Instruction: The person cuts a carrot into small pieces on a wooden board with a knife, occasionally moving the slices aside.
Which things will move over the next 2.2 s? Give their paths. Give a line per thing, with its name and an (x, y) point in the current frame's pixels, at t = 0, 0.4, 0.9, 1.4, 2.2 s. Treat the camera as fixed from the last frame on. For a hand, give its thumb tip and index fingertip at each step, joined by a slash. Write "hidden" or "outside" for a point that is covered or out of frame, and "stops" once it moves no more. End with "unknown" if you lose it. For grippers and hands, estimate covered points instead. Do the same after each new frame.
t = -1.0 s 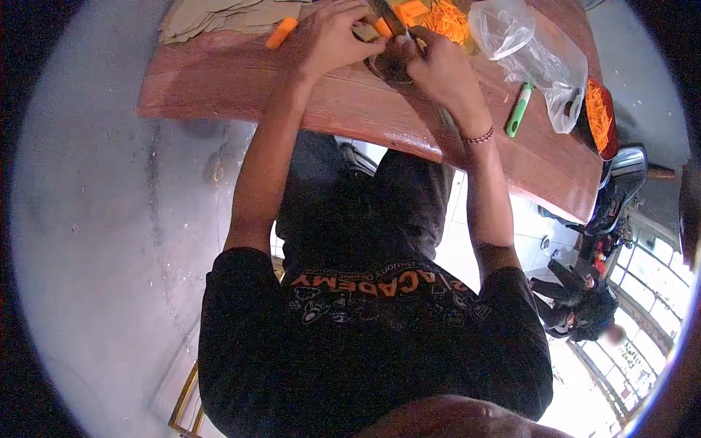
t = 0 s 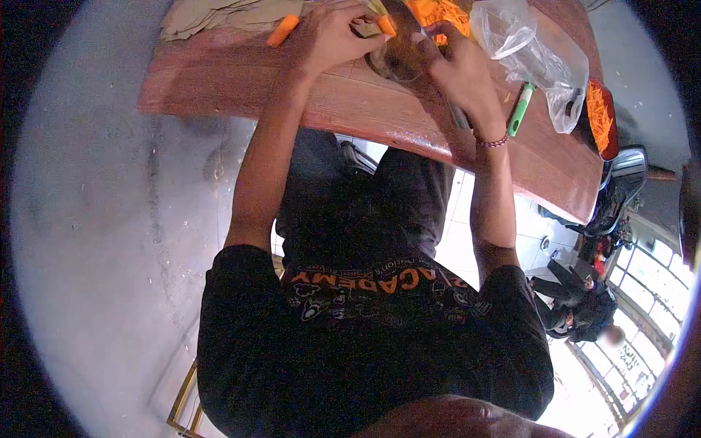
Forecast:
right hand: (418, 38)/(426, 42) (411, 44)/(424, 44) (412, 45)/(424, 42) (403, 44)/(416, 36) (411, 42)/(423, 37)

